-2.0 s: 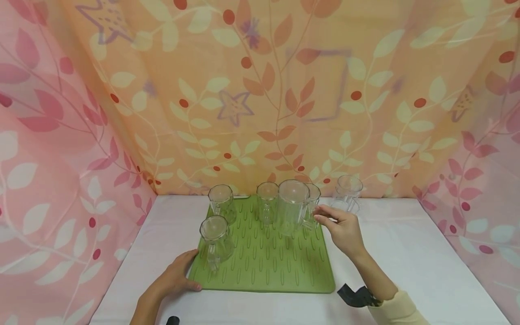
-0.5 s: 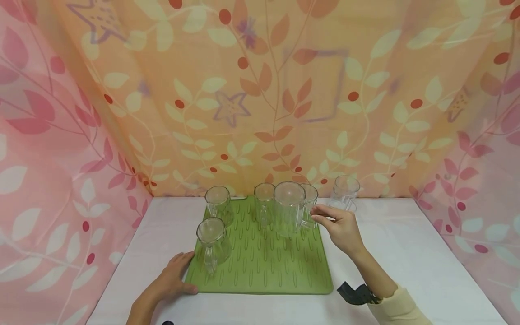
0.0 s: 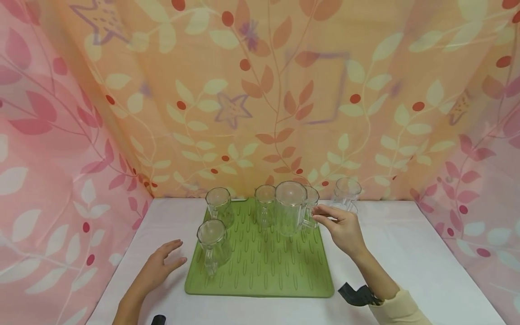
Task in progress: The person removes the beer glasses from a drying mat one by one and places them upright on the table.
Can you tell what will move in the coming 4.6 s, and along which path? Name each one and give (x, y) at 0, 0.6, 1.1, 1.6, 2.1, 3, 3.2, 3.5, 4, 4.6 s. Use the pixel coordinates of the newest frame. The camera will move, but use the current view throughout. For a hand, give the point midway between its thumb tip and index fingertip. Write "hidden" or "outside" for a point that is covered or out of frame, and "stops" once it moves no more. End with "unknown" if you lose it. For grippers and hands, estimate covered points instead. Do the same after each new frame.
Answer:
clear glass beer mug: (291, 207) (290, 204) (287, 205) (281, 209) (277, 212) (273, 217) stops
left hand: (182, 251) (182, 228) (198, 217) (216, 213) (233, 209) (256, 201) (262, 202) (266, 199) (268, 201) (267, 203)
right hand: (314, 214) (315, 215) (314, 216) (309, 219) (307, 222) (302, 228) (302, 228) (302, 228) (300, 229) (296, 231)

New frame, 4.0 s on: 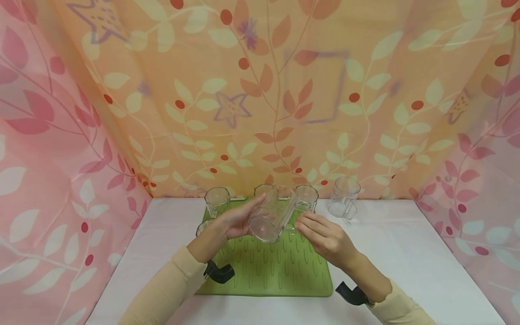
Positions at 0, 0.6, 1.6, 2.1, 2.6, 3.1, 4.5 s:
clear glass beer mug: (272, 215) (270, 216) (271, 213) (272, 216) (274, 218) (275, 222) (277, 226)
left hand: (267, 201) (267, 203) (266, 208) (268, 210) (268, 216) (268, 222) (271, 226)
right hand: (299, 228) (296, 230) (299, 225) (307, 217) (311, 212) (307, 216) (304, 220)

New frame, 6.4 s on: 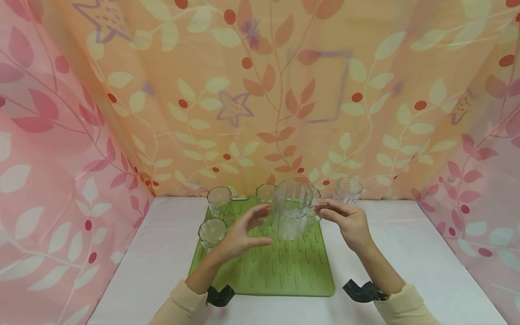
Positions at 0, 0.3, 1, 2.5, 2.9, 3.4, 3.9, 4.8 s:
clear glass beer mug: (291, 209) (300, 201) (330, 180) (385, 170) (392, 176) (386, 187) (373, 196) (370, 198)
left hand: (269, 225) (263, 223) (237, 220) (183, 240) (188, 252) (194, 261) (197, 269) (195, 275)
right hand: (321, 210) (329, 203) (360, 188) (410, 182) (415, 188) (407, 200) (391, 207) (385, 212)

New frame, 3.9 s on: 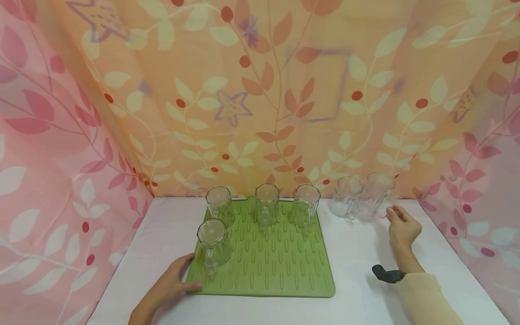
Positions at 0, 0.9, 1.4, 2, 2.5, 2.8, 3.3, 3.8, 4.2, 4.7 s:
right hand: (392, 207) (386, 212) (388, 211) (375, 218) (328, 234) (302, 238) (274, 240) (251, 249) (236, 256) (218, 269)

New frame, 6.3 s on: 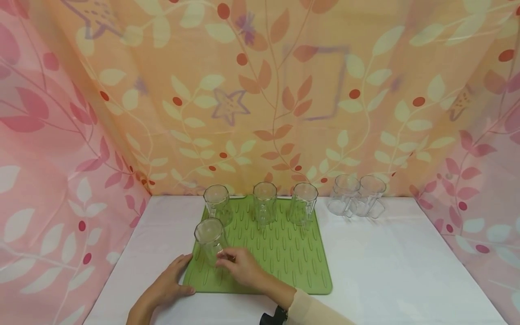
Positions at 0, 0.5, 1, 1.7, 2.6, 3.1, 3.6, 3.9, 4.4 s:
clear glass beer mug: (213, 242) (217, 240) (220, 239) (228, 239) (245, 231) (254, 225) (266, 219) (273, 216) (280, 215)
right hand: (213, 263) (224, 256) (233, 245) (244, 239) (264, 232) (274, 226) (287, 223) (295, 221) (304, 221)

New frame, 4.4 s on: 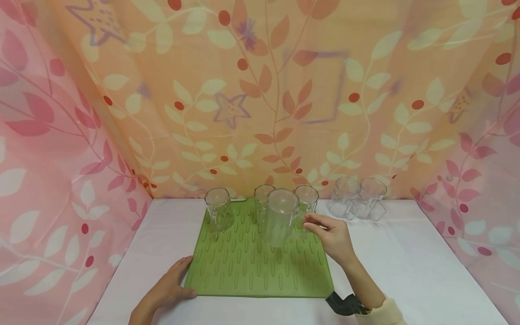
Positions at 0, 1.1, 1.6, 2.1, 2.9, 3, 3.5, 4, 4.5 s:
clear glass beer mug: (281, 217) (285, 213) (281, 211) (279, 209) (272, 219) (271, 220) (268, 220) (266, 223) (264, 224)
right hand: (305, 223) (310, 220) (308, 220) (306, 219) (301, 228) (299, 230) (295, 231) (292, 235) (291, 238)

